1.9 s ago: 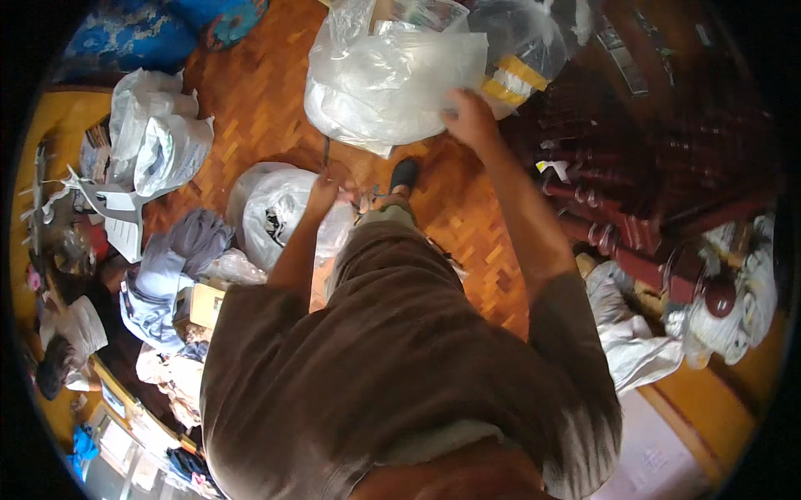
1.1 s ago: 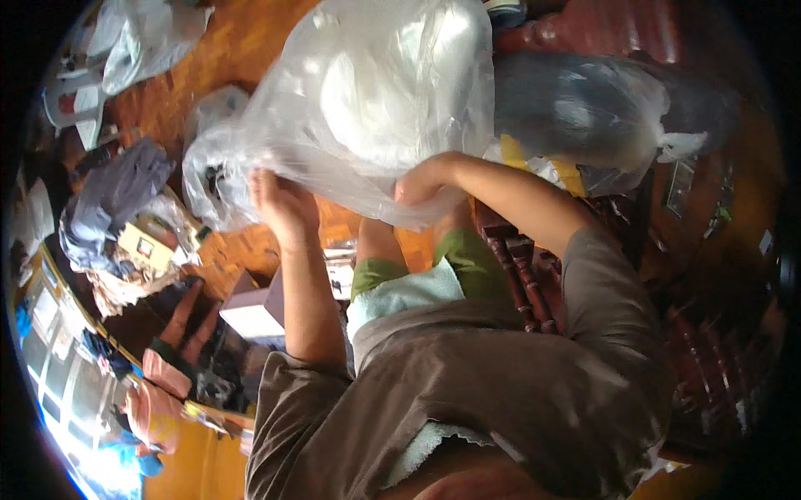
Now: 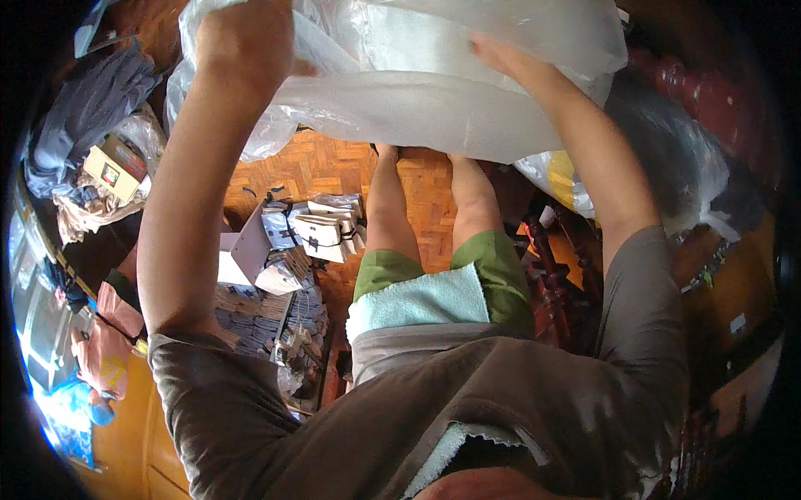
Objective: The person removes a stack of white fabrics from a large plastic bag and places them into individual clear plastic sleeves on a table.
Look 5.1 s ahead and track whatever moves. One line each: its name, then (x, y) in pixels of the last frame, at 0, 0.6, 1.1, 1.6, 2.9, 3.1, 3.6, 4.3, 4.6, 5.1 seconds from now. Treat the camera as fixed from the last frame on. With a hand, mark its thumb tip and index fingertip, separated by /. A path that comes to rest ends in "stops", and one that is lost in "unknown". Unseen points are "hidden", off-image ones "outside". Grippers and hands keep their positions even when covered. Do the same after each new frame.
large translucent plastic bag: (432, 75) (472, 57) (457, 40) (461, 6) (461, 43) (455, 46) (450, 46) outside (352, 160) (352, 160)
thick stack of clear sleeves with white sheets: hidden hidden hidden hidden (510, 17) (510, 17) (502, 7) (450, 71) (412, 48) (228, 194)
left hand: (289, 46)/outside (251, 18)/outside outside (262, 9)/outside (374, 33)/(374, 19) (353, 33)/(348, 28) (334, 38)/(338, 30) outside/(359, 11) (230, 77)/(286, 45) (177, 318)/(172, 290)
right hand: (473, 65)/(457, 56) (482, 67)/(472, 61) (387, 24)/(381, 15) (391, 31)/(378, 21) (406, 36)/(404, 36) (379, 27)/(375, 26) (396, 5)/outside (397, 50)/(377, 36) (322, 189)/(244, 127) (197, 303)/(173, 236)

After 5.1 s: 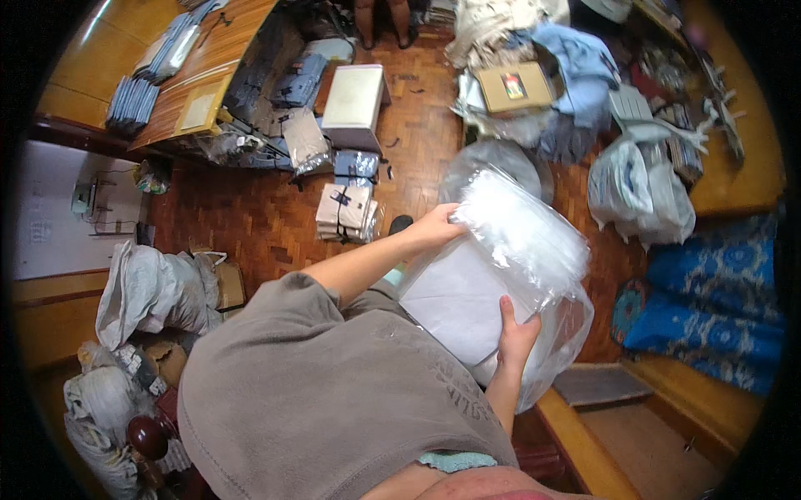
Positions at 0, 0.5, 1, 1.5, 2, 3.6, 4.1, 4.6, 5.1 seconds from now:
thick stack of clear sleeves with white sheets: (494, 269) (370, 92) outside outside outside (234, 35) (224, 61) (226, 76) (183, 113)
left hand: (472, 225)/(477, 215) (337, 116)/(334, 109) (376, 28)/(370, 22) outside outside/(280, 12) (230, 55)/(236, 61) (212, 87)/(214, 99) (231, 83)/(232, 92) (180, 122)/(179, 135)
right hand: (503, 297)/(522, 289) (401, 98)/(418, 96) (359, 22)/(344, 2) outside outside (245, 24)/(249, 24) (230, 41)/(234, 46) (242, 36)/(249, 38) (232, 35)/(237, 38)

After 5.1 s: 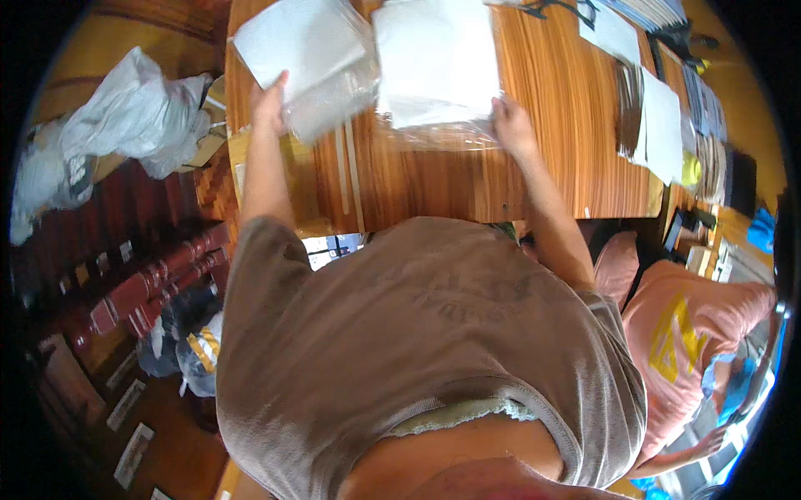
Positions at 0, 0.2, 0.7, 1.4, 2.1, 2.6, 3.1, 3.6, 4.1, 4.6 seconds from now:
thick stack of clear sleeves with white sheets: (309, 60) (335, 38) (333, 30) (329, 36) (337, 37) stops
clear sleeve with white sheet: (437, 69) (491, 95) (486, 102) (489, 62) (508, 104) (518, 118) (519, 123) (524, 122) (522, 124) (529, 122)
left hand: (287, 73)/(275, 74) (305, 46)/(290, 52) (463, 111)/(452, 102) (277, 56)/(282, 60) (518, 135)/(532, 118) (534, 156)/(556, 153) (531, 158)/(553, 155) (542, 158)/(563, 153) (537, 155)/(561, 152) (539, 148)/(563, 146)
right hand: (491, 97)/(488, 103) (540, 124)/(541, 122) (571, 136)/(562, 128) (545, 104)/(540, 102) (547, 176)/(559, 166) (564, 193)/(564, 186) (549, 181)/(557, 172) (534, 216)/(547, 197) (523, 226)/(525, 220) (520, 205)/(523, 196)

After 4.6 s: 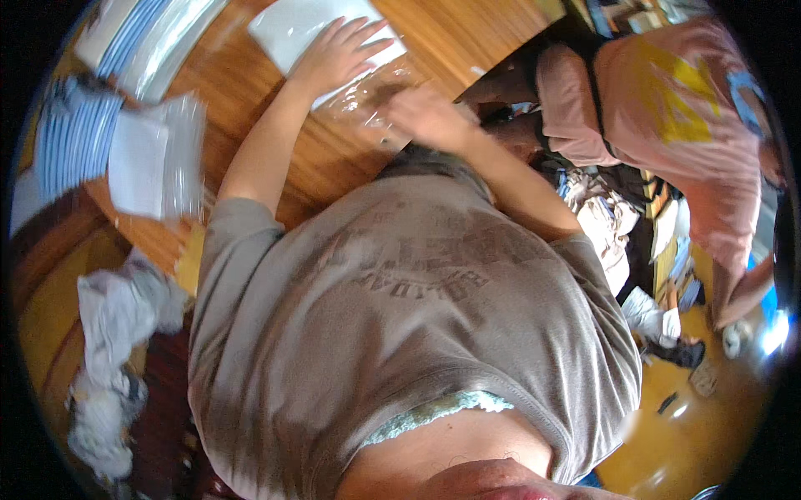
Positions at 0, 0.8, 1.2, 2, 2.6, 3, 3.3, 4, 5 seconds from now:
clear sleeve with white sheet: (335, 56) (357, 83) (361, 83) (368, 84) (365, 81) (348, 75) (355, 76) (342, 4) (342, 4)
clear sleeve with white sheet: hidden hidden hidden hidden hidden hidden hidden (144, 169) (293, 95)
left hand: (371, 63)/(389, 40) (359, 160)/(354, 151) (362, 161)/(358, 161) (360, 146)/(341, 146) (392, 171)/(377, 139) (292, 125)/(273, 131) (322, 118)/(310, 130) (152, 199)/(155, 205) (319, 103)/(317, 81)
right hand: (398, 126)/(393, 117) (439, 98)/(434, 93) (433, 95)/(434, 87) (430, 81)/(442, 75) (449, 109)/(438, 81) (397, 65)/(401, 58) (375, 77)/(382, 68) (340, 81)/(341, 60) (366, 126)/(357, 104)

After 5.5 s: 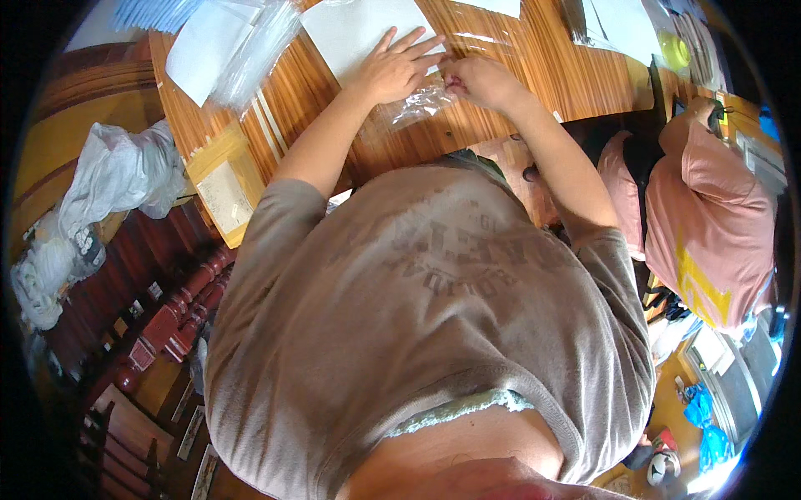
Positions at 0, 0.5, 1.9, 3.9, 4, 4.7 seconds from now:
clear sleeve with white sheet: (378, 47) (371, 51) (367, 62) (391, 69) (388, 63) outside
left hand: (425, 67)/(445, 51) (427, 68)/(449, 52) (436, 76)/(453, 52) (366, 125)/(352, 115) (367, 122)/(354, 112) (222, 62)/(217, 61)
right hand: (454, 90)/(455, 85) (446, 100)/(457, 69) (449, 136)/(432, 116) (437, 60)/(451, 60) (430, 57)/(445, 57) (462, 15)/outside

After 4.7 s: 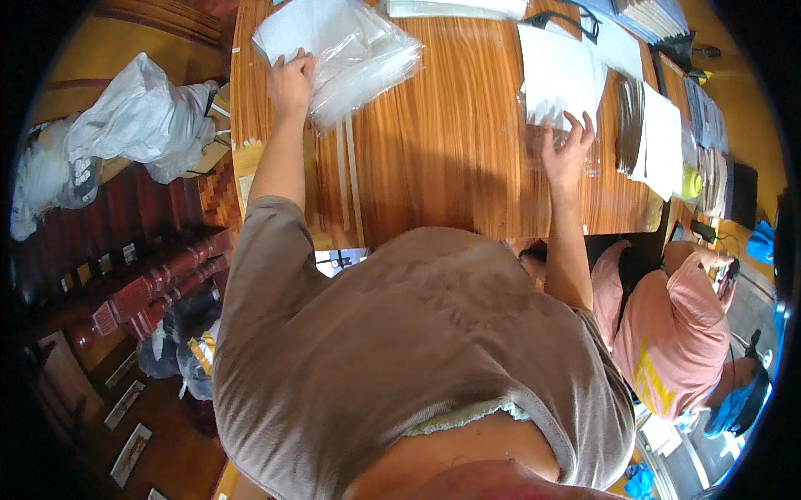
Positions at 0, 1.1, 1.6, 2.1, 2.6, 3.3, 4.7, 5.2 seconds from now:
clear sleeve with white sheet: (559, 87) (590, 153) stops
clear sleeve with white sheet: (300, 35) (477, 151) (464, 116) (468, 120) (470, 123) (476, 132) (482, 141) (480, 140)
left hand: (312, 60)/(305, 56) (463, 176)/(471, 159) (481, 147)/(505, 136) (495, 168)/(508, 158) (499, 165)/(518, 158) (508, 167)/(532, 151) (502, 173)/(527, 154) (505, 165)/(528, 153)
right hand: (548, 124)/(569, 113) (519, 161)/(536, 148) (492, 183)/(497, 169) (518, 191)/(517, 181) (497, 188)/(510, 171) (493, 220)/(491, 208) (464, 197)/(477, 171) (456, 204)/(455, 194)

